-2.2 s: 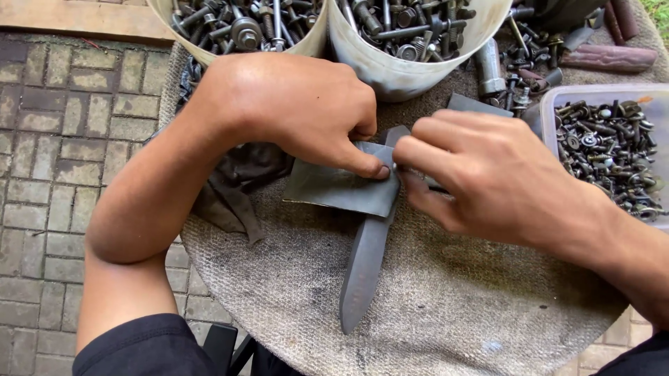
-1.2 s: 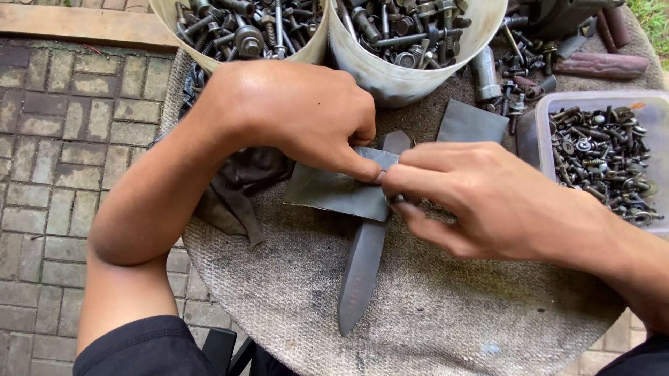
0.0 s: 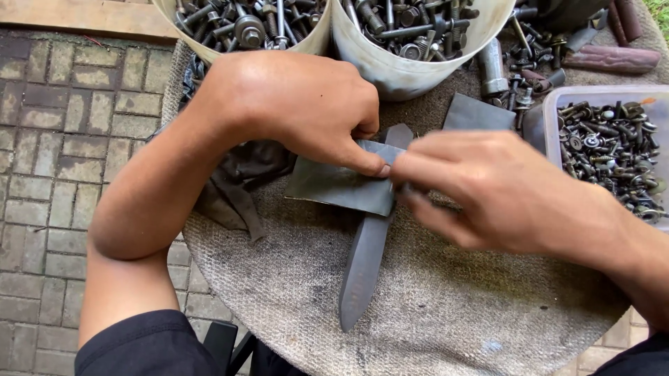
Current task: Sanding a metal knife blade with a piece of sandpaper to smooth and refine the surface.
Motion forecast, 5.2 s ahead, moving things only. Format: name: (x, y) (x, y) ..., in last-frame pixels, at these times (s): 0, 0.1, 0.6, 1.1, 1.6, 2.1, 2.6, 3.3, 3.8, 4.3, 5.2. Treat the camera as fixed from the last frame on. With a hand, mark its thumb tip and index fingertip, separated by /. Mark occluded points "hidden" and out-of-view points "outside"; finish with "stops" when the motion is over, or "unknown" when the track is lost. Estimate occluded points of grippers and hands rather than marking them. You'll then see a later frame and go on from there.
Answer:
right hand: (407, 195)/(398, 183) (411, 168)/(413, 160) (408, 169)/(410, 162) (404, 188)/(397, 174) (406, 194)/(394, 175) (411, 184)/(399, 170) (415, 167)/(414, 162) (408, 191)/(393, 172) (412, 186)/(386, 166) (417, 160)/(418, 153) (402, 184)/(405, 172)

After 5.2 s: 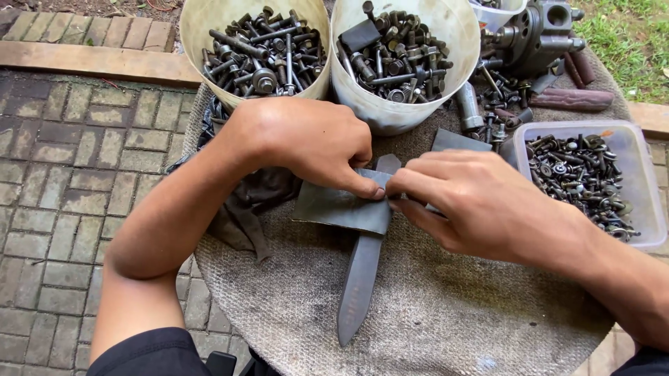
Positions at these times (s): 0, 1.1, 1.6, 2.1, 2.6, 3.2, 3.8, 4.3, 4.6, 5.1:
right hand: (392, 205)/(394, 195) (392, 198)/(401, 186) (396, 186)/(408, 178) (393, 210)/(397, 195) (396, 202)/(402, 186) (394, 191)/(407, 181) (391, 193)/(402, 189) (398, 198)/(413, 188) (401, 199)/(413, 190) (399, 209)/(408, 199)

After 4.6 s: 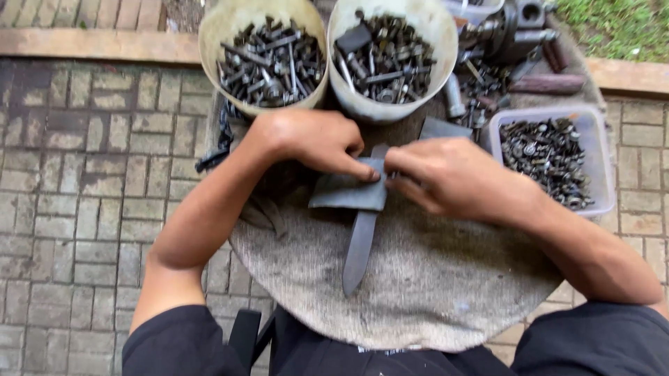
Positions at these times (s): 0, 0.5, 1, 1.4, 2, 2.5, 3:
small dark metal pin: (389, 180) (389, 185) (388, 179) (389, 176) (390, 173) (367, 209) (367, 209)
right hand: (390, 184)/(399, 177) (388, 193)/(395, 184) (385, 185)/(392, 178) (382, 198)/(389, 188) (386, 176)/(395, 168) (385, 190)/(391, 188) (381, 198)/(385, 184)

